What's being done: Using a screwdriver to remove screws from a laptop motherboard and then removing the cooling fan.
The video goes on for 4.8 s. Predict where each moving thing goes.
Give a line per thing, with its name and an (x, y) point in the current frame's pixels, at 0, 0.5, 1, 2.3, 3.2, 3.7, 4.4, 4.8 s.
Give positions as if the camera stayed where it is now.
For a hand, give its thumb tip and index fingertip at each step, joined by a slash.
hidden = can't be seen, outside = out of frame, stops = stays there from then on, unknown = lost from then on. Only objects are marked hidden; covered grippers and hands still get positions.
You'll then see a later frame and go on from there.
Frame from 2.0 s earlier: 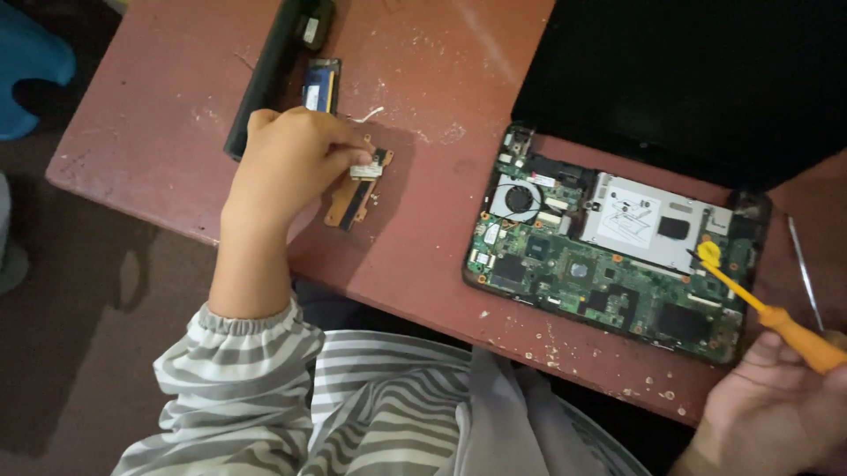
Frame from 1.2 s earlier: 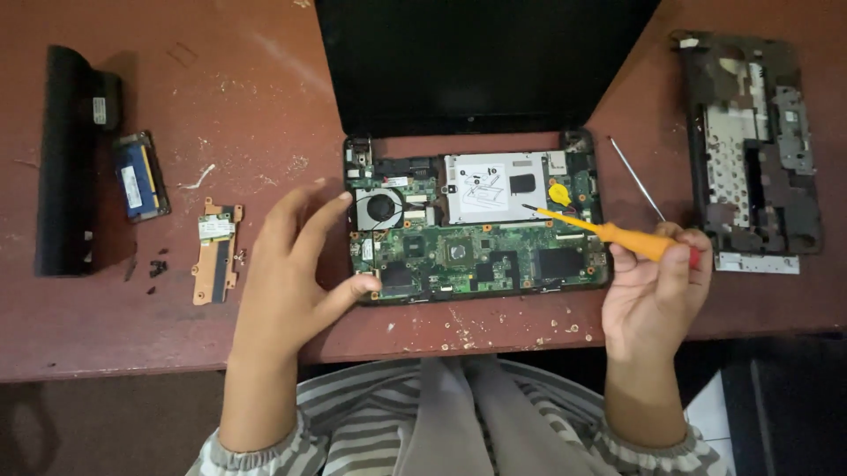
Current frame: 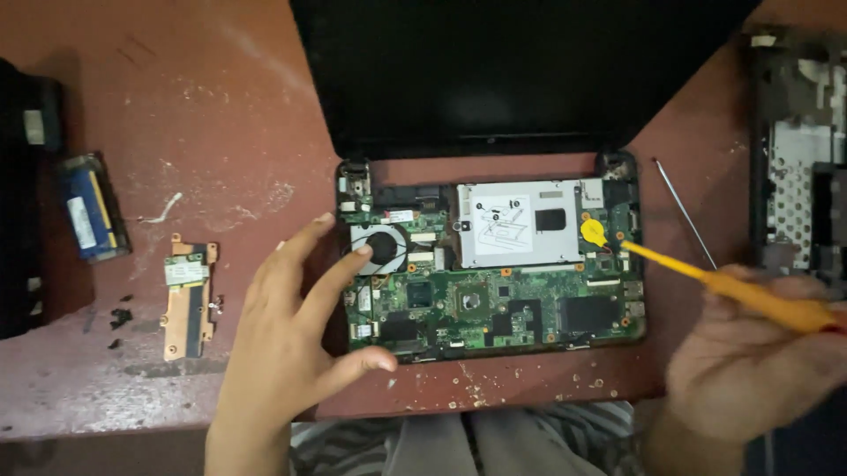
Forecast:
yellow screwdriver with red cap: (741, 291) (736, 219) (698, 237) (569, 278) (438, 310) (430, 299) stops
left hand: (399, 364)/(366, 251) (399, 383)/(359, 251) (375, 337)/(340, 257) (344, 363)/(328, 315) (337, 352)/(342, 351) (345, 344)/(351, 342) (336, 337)/(350, 333) (349, 355)/(357, 337)
right hand: (835, 338)/(814, 309) (792, 179)/(766, 194) (717, 192)/(706, 205) (410, 308)/(441, 291) (414, 324)/(422, 321) (438, 305)/(424, 324) (422, 311)/(407, 320) (419, 310)/(408, 320)

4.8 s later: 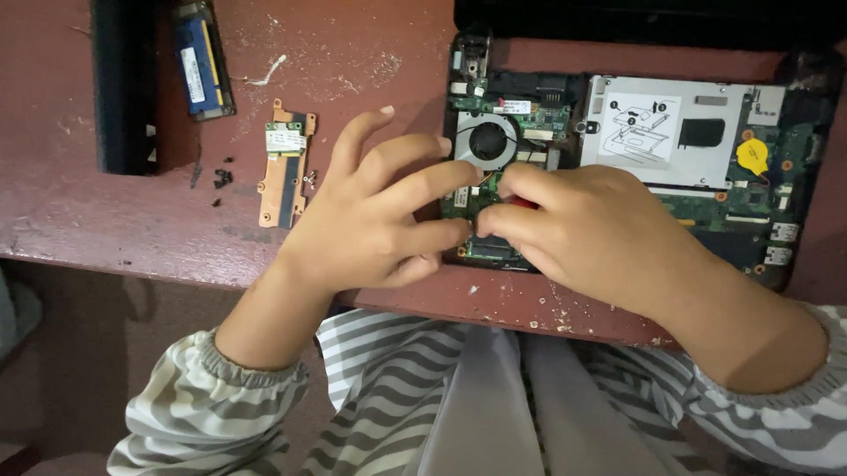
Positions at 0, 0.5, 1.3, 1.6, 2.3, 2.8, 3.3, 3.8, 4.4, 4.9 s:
yellow screwdriver with red cap: (527, 204) (527, 203) (526, 201) (678, 230) (511, 209) (513, 208) (513, 208) (513, 206) (513, 206) (668, 217)
small green daughterboard with white ribbon cable: (459, 208) (459, 208) (459, 208) (458, 209) (455, 209) (457, 208) (459, 209) (448, 223) (410, 233) (334, 162)
left hand: (450, 237)/(453, 227) (461, 237)/(462, 228) (431, 218)/(451, 209) (462, 245)/(462, 162) (444, 233)/(436, 175) (451, 232)/(442, 170) (440, 216)/(448, 161) (440, 263)/(453, 182) (401, 274)/(414, 190) (326, 200)/(320, 128)
right hand: (514, 218)/(501, 226) (513, 219)/(518, 224) (508, 219)/(494, 227) (484, 227)/(489, 214) (505, 212)/(489, 231) (505, 210)/(500, 232) (504, 210)/(499, 229) (508, 209)/(506, 233) (515, 209)/(498, 233) (495, 214)/(495, 237)

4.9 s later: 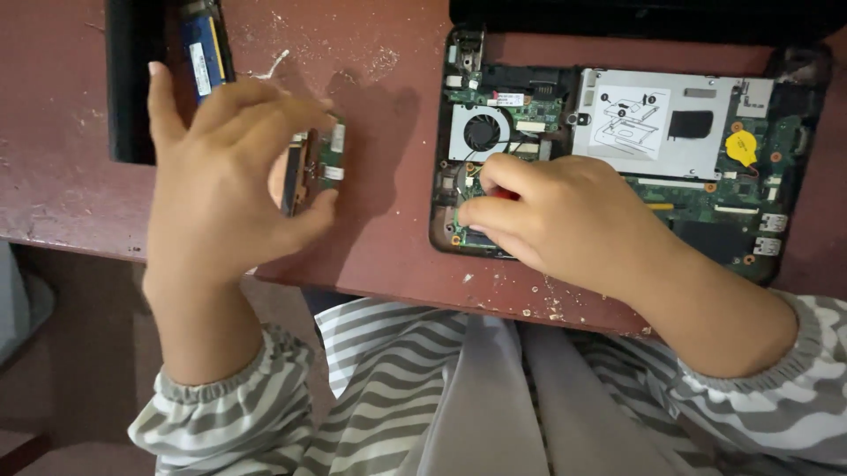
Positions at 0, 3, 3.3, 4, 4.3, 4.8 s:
yellow screwdriver with red cap: (656, 206) hidden (719, 148) (619, 126) stops
small green daughterboard with white ribbon cable: (333, 152) (298, 53) stops
left hand: (326, 190)/(320, 120) (465, 141)/(515, 145) (470, 127)/(493, 132) (442, 225)/(481, 97) (444, 233)/(484, 95) (446, 231)/(486, 99)

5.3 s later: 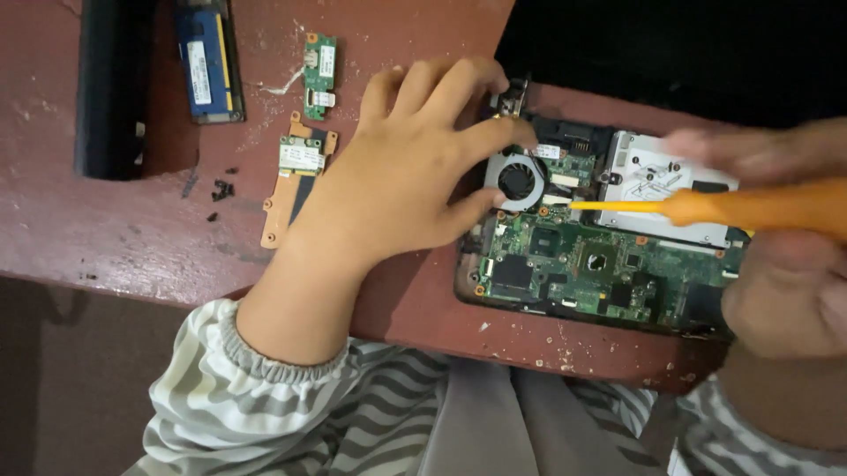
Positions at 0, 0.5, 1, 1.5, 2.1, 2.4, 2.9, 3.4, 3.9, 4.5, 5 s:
yellow screwdriver with red cap: (721, 208) (679, 188) (681, 194) (615, 223) (641, 179) (646, 193) (643, 188) (653, 180) (640, 190) (657, 171) (656, 166)
right hand: (822, 248)/(759, 169) (646, 205)/(663, 175) (638, 215)/(654, 170) (584, 222)/(621, 185) (689, 195)/(712, 132) (668, 258)/(697, 183) (658, 209)/(708, 175) (656, 195)/(736, 143) (664, 207)/(709, 171) (726, 173)/(719, 122) (704, 189)/(733, 128)

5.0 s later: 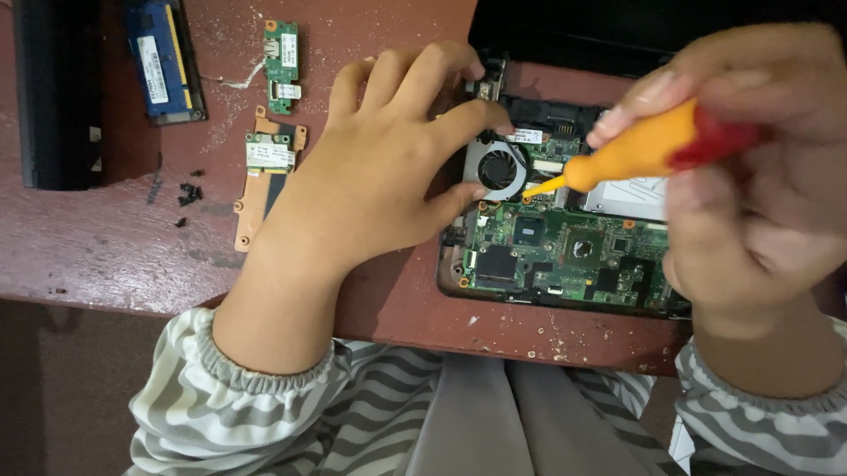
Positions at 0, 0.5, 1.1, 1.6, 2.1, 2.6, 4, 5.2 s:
left hand: (472, 188)/(498, 121) (473, 187)/(500, 120) (471, 187)/(498, 122) (466, 174)/(501, 152) (472, 176)/(493, 161) stops
right hand: (688, 173)/(715, 105) (692, 168)/(742, 98) (695, 176)/(718, 133) (685, 186)/(715, 142) (693, 183)/(736, 114) (684, 158)/(716, 99) (700, 160)/(743, 107) (653, 161)/(732, 108)

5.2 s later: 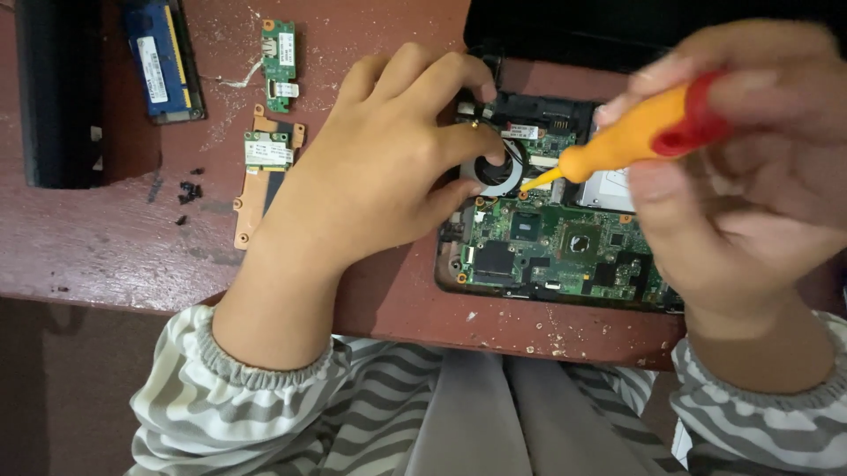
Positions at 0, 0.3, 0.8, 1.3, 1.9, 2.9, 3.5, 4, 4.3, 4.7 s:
yellow screwdriver with red cap: (631, 138) (643, 148) (694, 125) (711, 125) (653, 94) (548, 96) (562, 74) (571, 45) (574, 68) (584, 49)
left hand: (468, 178)/(492, 155) (469, 179)/(493, 154) (487, 192)/(500, 160) (482, 181)/(462, 177) (377, 105)/(362, 91) (376, 97)/(359, 90) (430, 152)/(400, 61) (480, 172)/(452, 57) (479, 172)/(447, 59) (484, 170)/(415, 37)
right hand: (646, 153)/(722, 98) (660, 186)/(729, 120) (766, 136)/(749, 67) (811, 144)/(799, 47) (708, 112)/(778, 51) (520, 118)/(597, 45) (567, 67)/(599, 25) (624, 24)/outside (581, 45)/(626, 7) (622, 51)/outside

